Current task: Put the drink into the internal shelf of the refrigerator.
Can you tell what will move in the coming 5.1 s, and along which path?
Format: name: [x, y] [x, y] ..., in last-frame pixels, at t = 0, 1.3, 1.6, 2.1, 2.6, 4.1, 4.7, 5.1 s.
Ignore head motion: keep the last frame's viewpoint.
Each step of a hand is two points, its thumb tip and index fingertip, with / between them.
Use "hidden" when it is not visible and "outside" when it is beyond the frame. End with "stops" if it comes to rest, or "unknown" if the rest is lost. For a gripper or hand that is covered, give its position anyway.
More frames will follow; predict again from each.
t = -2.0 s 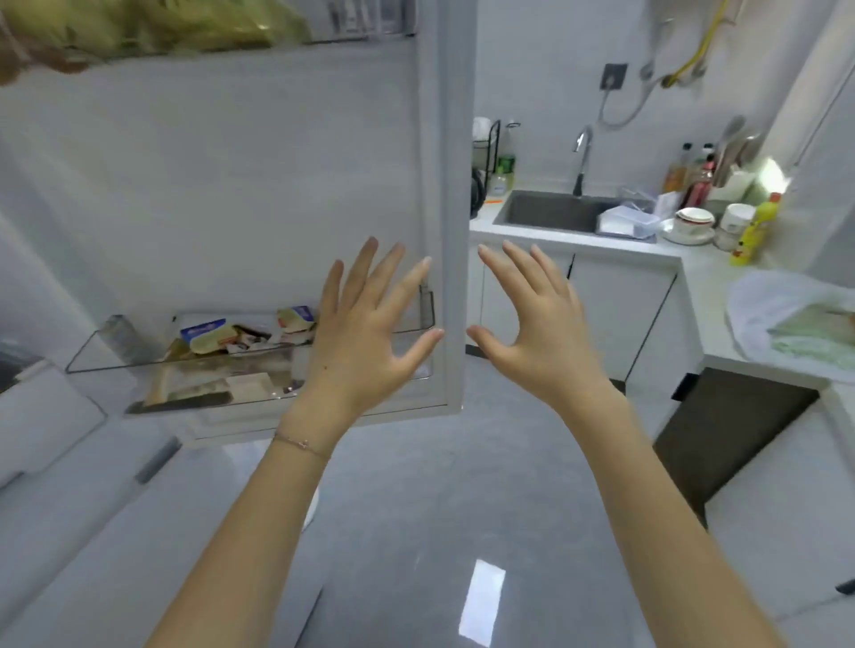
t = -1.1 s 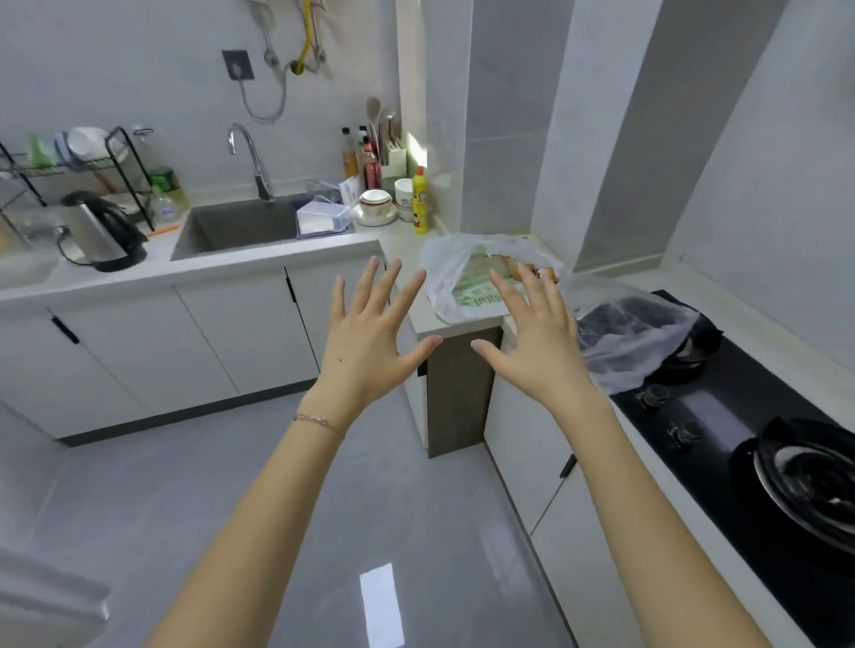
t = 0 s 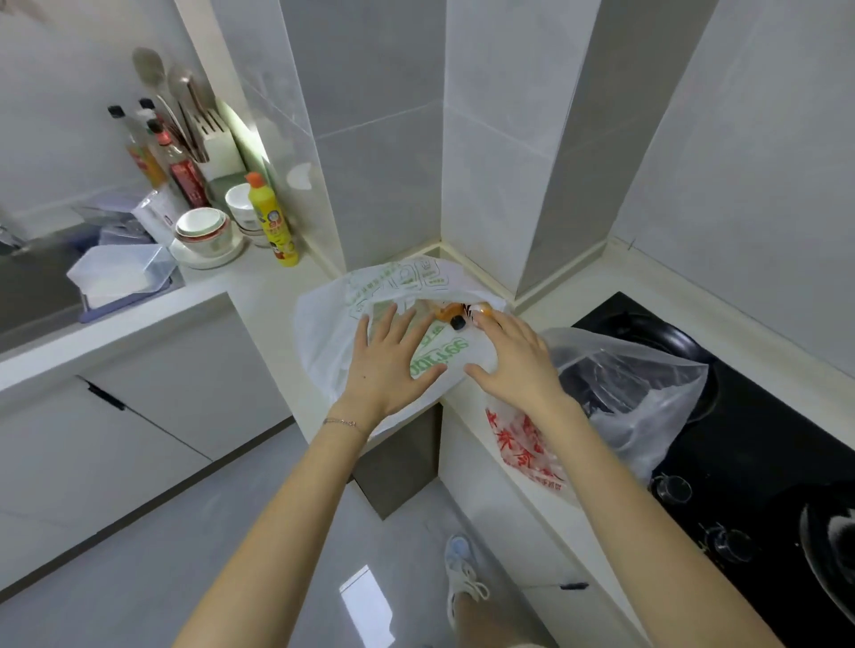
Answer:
orange drink bottle with black cap: [448, 314] [448, 314] [450, 309] [449, 285] [423, 288] [419, 298] stops
orange drink bottle with black cap: [476, 314] hidden hidden hidden hidden [477, 314] [461, 274] [455, 283]
left hand: [442, 359]/[429, 310] [442, 317]/[443, 285] [434, 320]/[441, 286] [438, 302]/[440, 267] [438, 294]/[429, 272] [438, 307]/[414, 284] stops
right hand: [464, 361]/[478, 308] [461, 321]/[470, 313] [446, 333]/[466, 325] [447, 288]/[458, 291] [426, 258]/[435, 254] [482, 332]/[488, 308] [464, 285]/[469, 273] [447, 277]/[456, 274]

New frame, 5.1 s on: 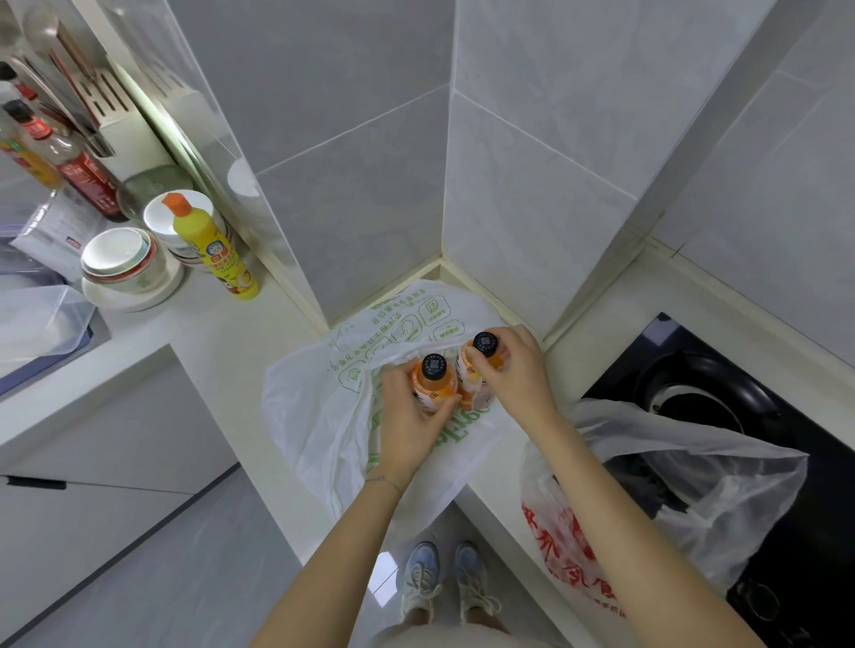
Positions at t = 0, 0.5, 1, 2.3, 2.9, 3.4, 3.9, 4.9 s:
orange drink bottle with black cap: [481, 362] [483, 366] [488, 380] hidden hidden hidden hidden hidden
right hand: [467, 352]/[478, 343] [466, 398]/[485, 347] [463, 403]/[495, 361] unknown

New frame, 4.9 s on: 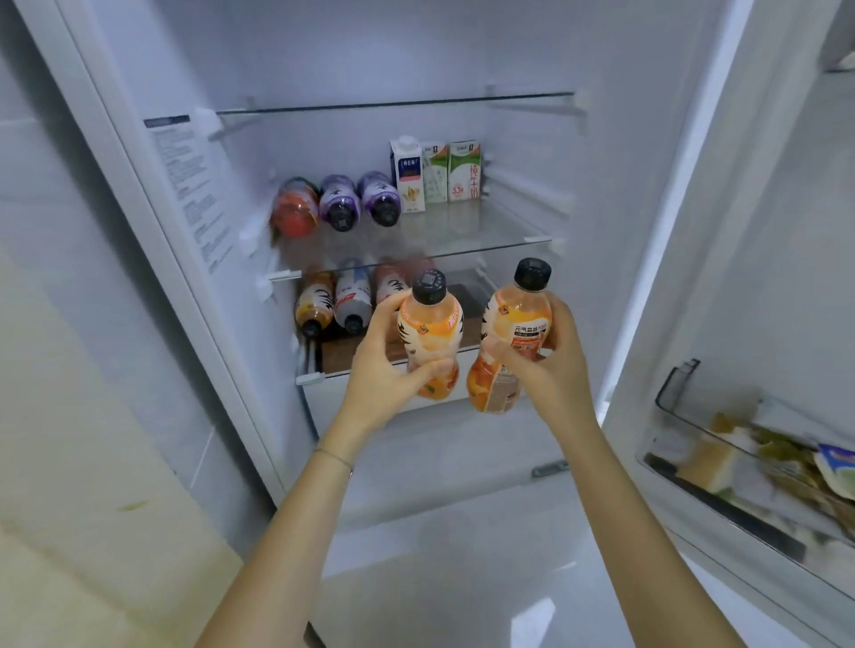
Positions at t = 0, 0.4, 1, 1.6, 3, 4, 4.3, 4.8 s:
orange drink bottle with black cap: [430, 337] [458, 309] [453, 295] [470, 301] [472, 309] [457, 282] [453, 276] [453, 276]
orange drink bottle with black cap: [510, 337] [527, 327] [524, 331] [517, 326] [529, 325] [524, 294] [518, 287] [507, 292]
left hand: [452, 360]/[421, 290] [472, 330]/[458, 273] [473, 308]/[452, 264] [484, 295]/[473, 267] [493, 347]/[492, 296] [481, 304]/[453, 272] [475, 304]/[453, 268] [473, 300]/[452, 268]
right hand: [486, 343]/[525, 295] [500, 330]/[541, 286] [500, 334]/[537, 292] [494, 329]/[526, 289] [507, 325]/[538, 291] [499, 301]/[536, 264] [492, 298]/[527, 261] [491, 313]/[523, 271]

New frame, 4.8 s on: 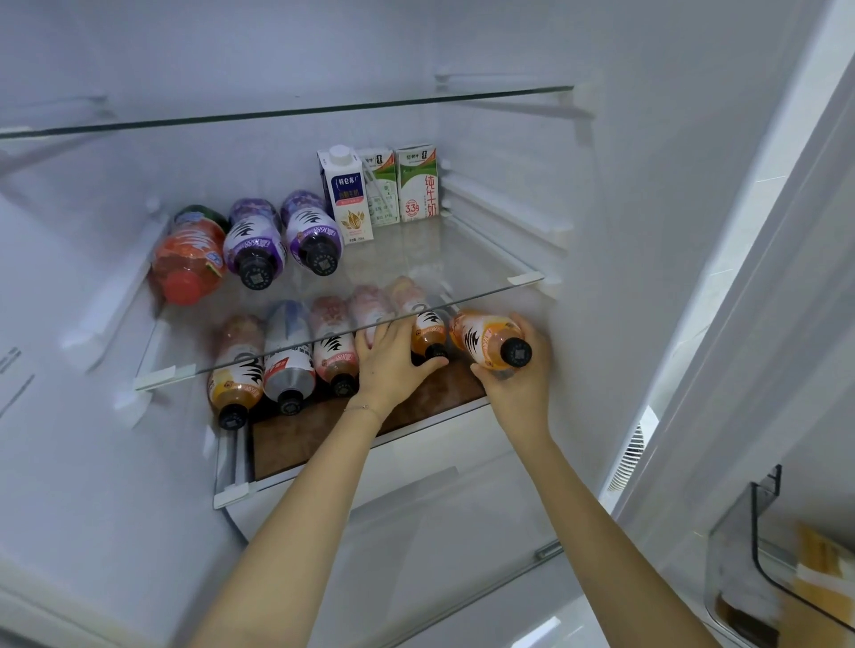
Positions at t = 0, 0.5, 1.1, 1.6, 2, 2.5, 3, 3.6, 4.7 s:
orange drink bottle with black cap: [488, 338] [477, 339] [472, 334] [464, 321] stops
left hand: [445, 351]/[415, 310] [484, 345]/[476, 311] [496, 366]/[480, 314] [493, 356]/[476, 306] [470, 362]/[453, 309] [433, 416]/[411, 356] [444, 489]/[403, 416] outside unknown
right hand: [471, 371]/[507, 316] [461, 367]/[490, 321] [472, 373]/[491, 330] [477, 389]/[495, 334] [474, 400]/[502, 350] [461, 438]/[491, 381] [478, 511]/[495, 428] outside unknown

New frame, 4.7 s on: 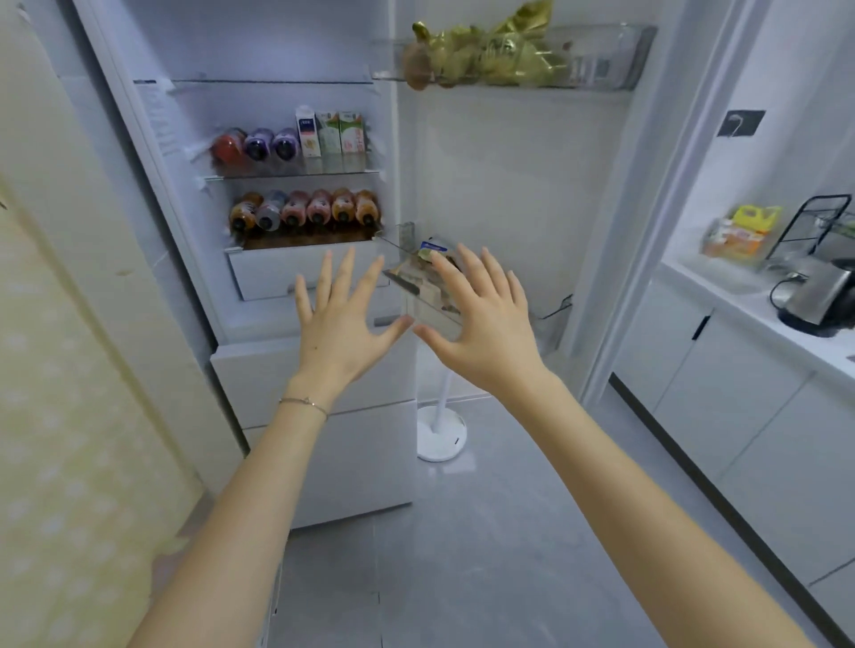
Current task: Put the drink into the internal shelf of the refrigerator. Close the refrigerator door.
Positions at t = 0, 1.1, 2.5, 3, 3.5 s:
white refrigerator door: [548, 180] [580, 154] [256, 130] [276, 119] [282, 140]
left hand: [411, 314]/[377, 255] [590, 269]/[547, 205] [195, 268]/[98, 207] [230, 241]/[163, 179] [240, 239]/[193, 181]
right hand: [417, 317]/[437, 249] [600, 258]/[663, 181] [212, 295]/[206, 212] [242, 245]/[229, 182] [251, 234]/[234, 180]

